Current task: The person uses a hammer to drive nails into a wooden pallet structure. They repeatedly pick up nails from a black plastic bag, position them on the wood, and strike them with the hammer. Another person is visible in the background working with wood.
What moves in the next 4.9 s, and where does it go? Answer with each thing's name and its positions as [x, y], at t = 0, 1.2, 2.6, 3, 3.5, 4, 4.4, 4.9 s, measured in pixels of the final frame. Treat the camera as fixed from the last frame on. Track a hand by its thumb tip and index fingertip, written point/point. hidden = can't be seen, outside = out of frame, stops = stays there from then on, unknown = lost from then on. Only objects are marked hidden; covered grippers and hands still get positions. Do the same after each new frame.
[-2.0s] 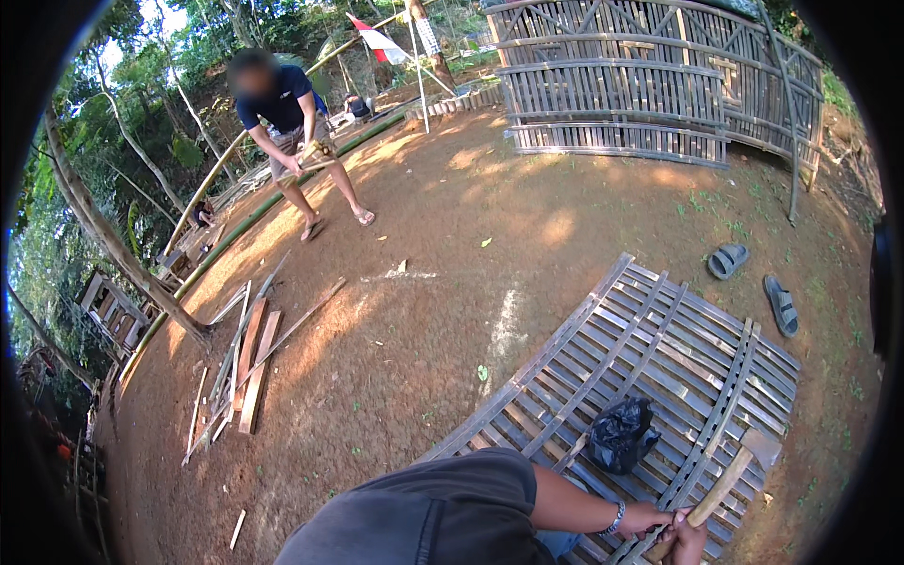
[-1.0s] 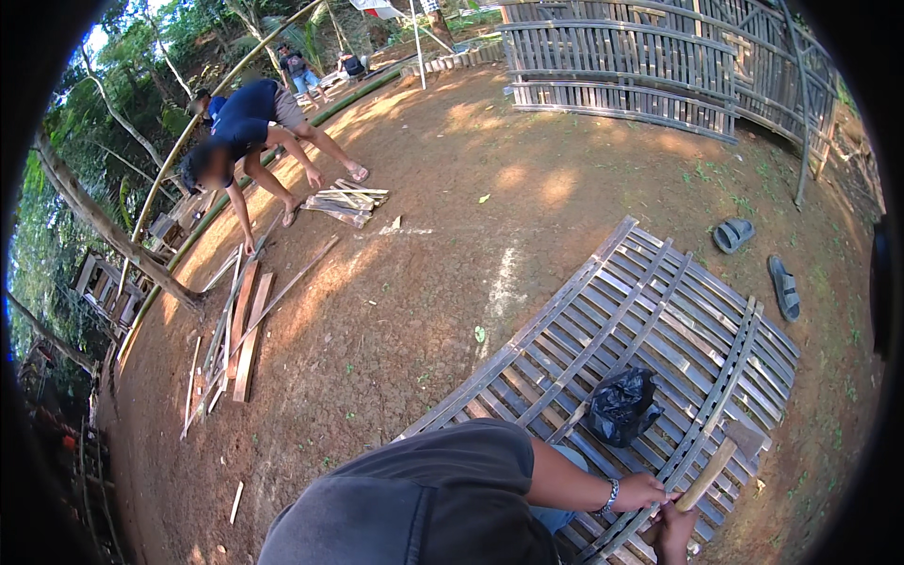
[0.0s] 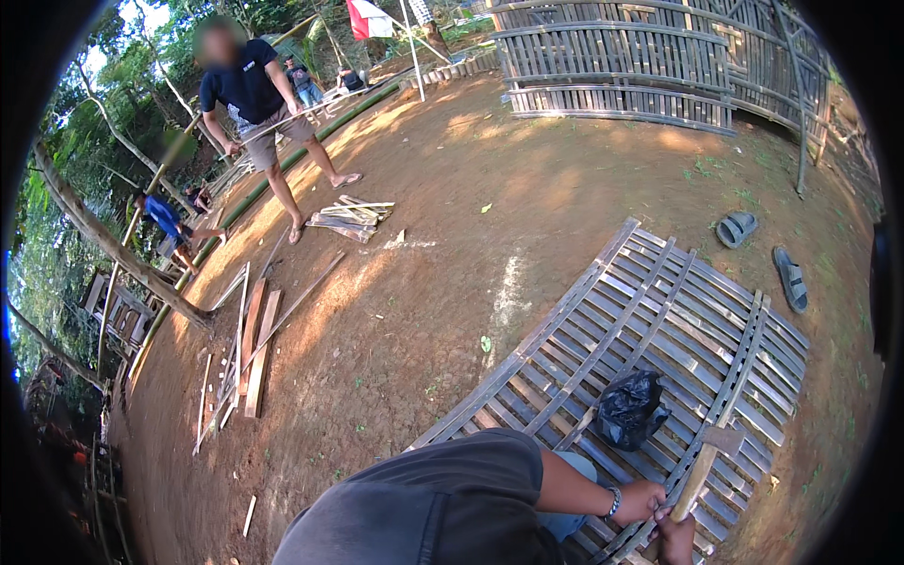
wooden-handled hatchet hammer: [699, 473] [651, 551] [701, 460] [706, 460] [710, 462] [716, 462] [704, 464] [717, 461]
small metal nail: [662, 507] [707, 425] stops
left hand: [652, 518]/[656, 510] [699, 431]/[697, 427] [699, 433]/[699, 432] [699, 433]/[699, 432] [699, 434]/[699, 432] [700, 425]/[702, 420] [704, 398]/[706, 373] unknown
right hand: [660, 512]/[658, 526] outside [676, 502]/[698, 485] [681, 498]/[705, 480] [682, 501]/[704, 484] [688, 501]/[710, 485] [681, 503]/[703, 484] [688, 499]/[711, 480]

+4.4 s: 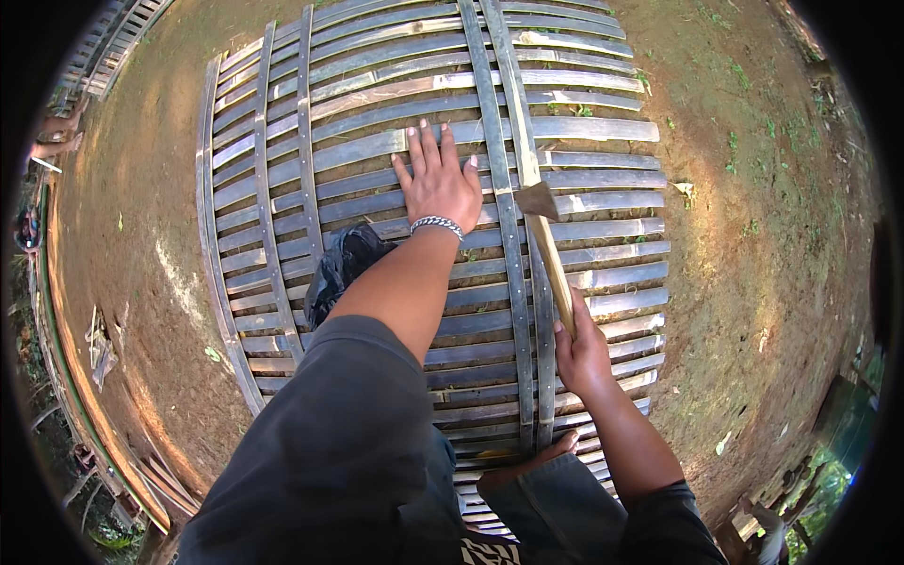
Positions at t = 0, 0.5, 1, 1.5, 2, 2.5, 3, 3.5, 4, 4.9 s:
wooden-handled hatchet hammer: [548, 251] [567, 237] [539, 252] [575, 258] [551, 249] [576, 238] [622, 263] [551, 263] [637, 344] [596, 339]
right hand: [560, 325]/[571, 282] [566, 318]/[581, 275] [557, 318]/[563, 280] [570, 321]/[583, 287] [564, 319]/[570, 281] [568, 313]/[582, 277] [575, 314]/[581, 287] [569, 323]/[573, 291] [642, 397]/[646, 379] [591, 375]/[609, 347]

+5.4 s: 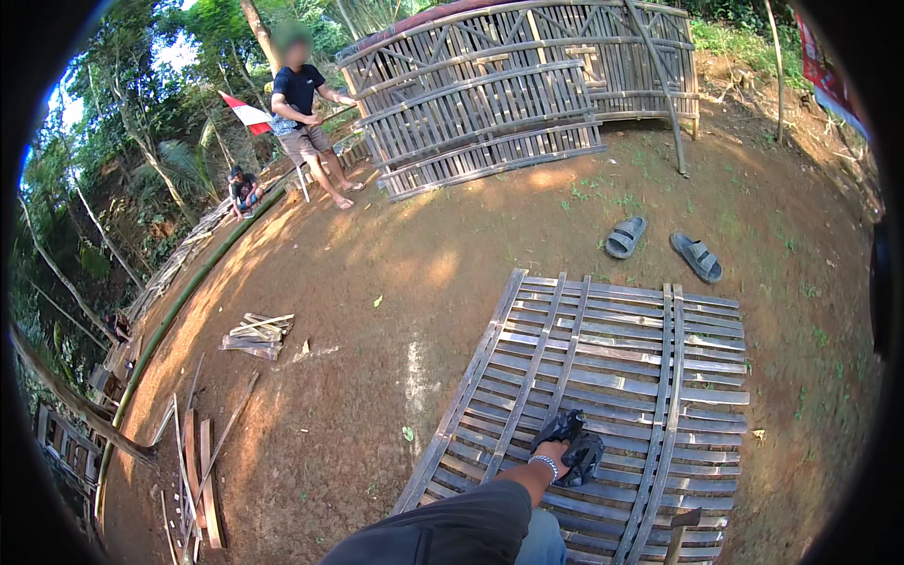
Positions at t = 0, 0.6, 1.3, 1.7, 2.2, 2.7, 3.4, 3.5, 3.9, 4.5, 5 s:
wooden-handled hatchet hammer: [678, 535] [675, 533] [674, 542] [677, 544] [673, 549] [717, 529] [719, 516] [719, 513] [719, 510] [714, 515] [676, 564]
small metal nail: hidden hidden hidden hidden hidden [613, 477] [683, 541] [684, 540] [688, 531] [684, 538] [643, 453]
left hand: [567, 465]/[566, 446] [566, 455]/[560, 448] [563, 464]/[562, 450] [568, 466]/[568, 455] [560, 459]/[566, 452] [610, 479]/[611, 476] [683, 539]/[674, 546] [682, 542]/[675, 549] [686, 534]/[684, 537] [682, 537]/[681, 539] [641, 452]/[638, 452]
right hand: [658, 559]/[678, 544] [660, 553]/[680, 537] [666, 556]/[686, 539] [671, 557]/[692, 541] [671, 562]/[692, 544] [689, 564]/[701, 545] [682, 547]/[683, 549] [683, 545]/[683, 548] [685, 541]/[685, 545] [678, 545]/[679, 545] outside

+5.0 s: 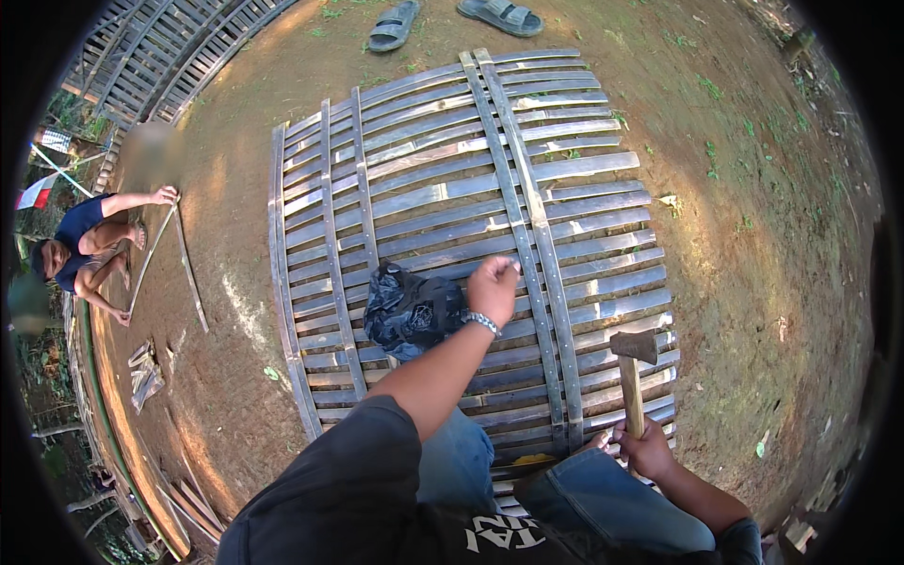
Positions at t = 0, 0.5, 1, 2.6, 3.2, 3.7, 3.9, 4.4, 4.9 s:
wooden-handled hatchet hammer: [631, 387] [641, 401] [589, 255] [554, 231] [567, 226] [554, 241] [547, 246] [599, 226] [570, 265]
small metal nail: [517, 267] [516, 218] [515, 217] [516, 217] [514, 214] [514, 214] [514, 214] [514, 214] hidden
left hand: [515, 265]/[513, 266] [512, 219]/[507, 219] [513, 218]/[509, 219] [515, 220]/[515, 220] [500, 208]/[492, 199] unknown
right hand: [614, 434]/[616, 433] [626, 446]/[628, 445] [583, 319]/[589, 287] [575, 293]/[576, 257] [584, 288]/[589, 252] [577, 297]/[578, 260] [580, 297]/[577, 264] [593, 286]/[604, 258] [551, 315]/[564, 297]

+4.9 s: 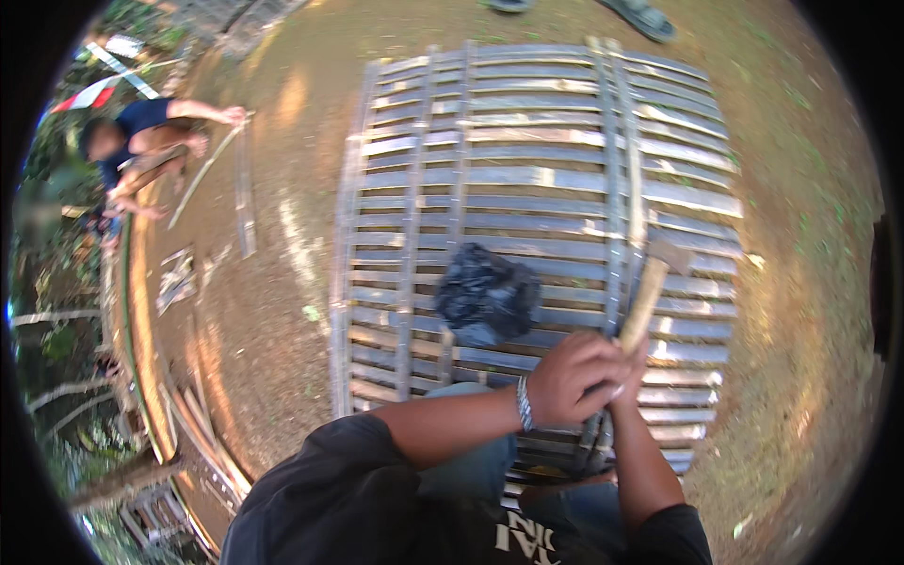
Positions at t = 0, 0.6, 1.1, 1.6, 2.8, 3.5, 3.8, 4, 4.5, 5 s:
wooden-handled hatchet hammer: [646, 297] [650, 295] [650, 291] [647, 292] [636, 299] [633, 299] [635, 266] [634, 263] [640, 258] [632, 267]
left hand: [609, 374]/[614, 355] [508, 298]/[499, 283] [505, 295]/[501, 278] [497, 292]/[497, 285] [607, 229]/[602, 226] [608, 231]/[601, 229] stops
right hand: [612, 340]/[629, 325] [624, 329]/[639, 314] [623, 326]/[638, 311] [620, 328]/[637, 312] [599, 344]/[619, 326] [602, 343]/[623, 324] [628, 328]/[649, 298] [631, 329]/[648, 295] stops

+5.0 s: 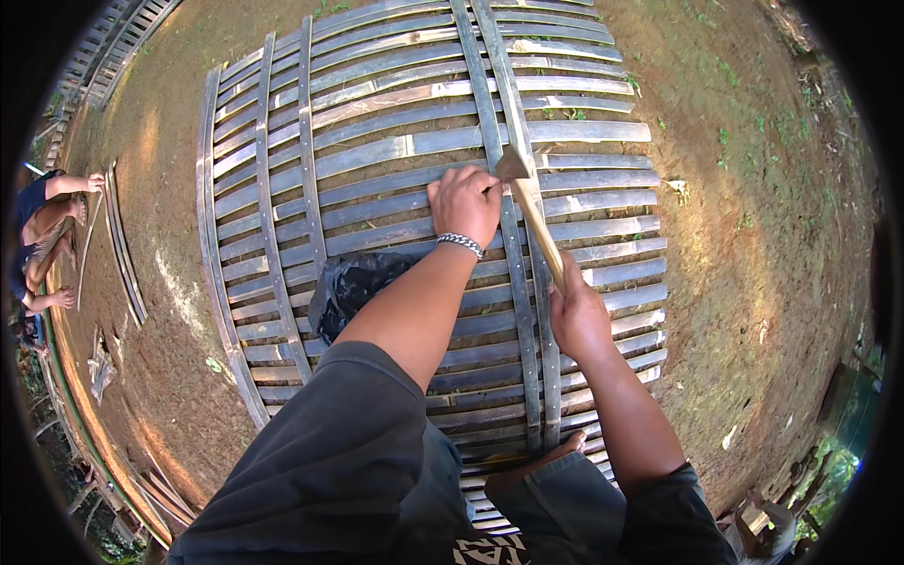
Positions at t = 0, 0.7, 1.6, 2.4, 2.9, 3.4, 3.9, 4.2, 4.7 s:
wooden-handled hatchet hammer: [533, 218] [545, 205] [558, 211] [555, 203] [550, 212] [555, 205] [544, 220] [539, 221] [559, 212]
left hand: [499, 184]/[494, 184] [499, 186]/[495, 187] [463, 165]/[446, 144] unknown

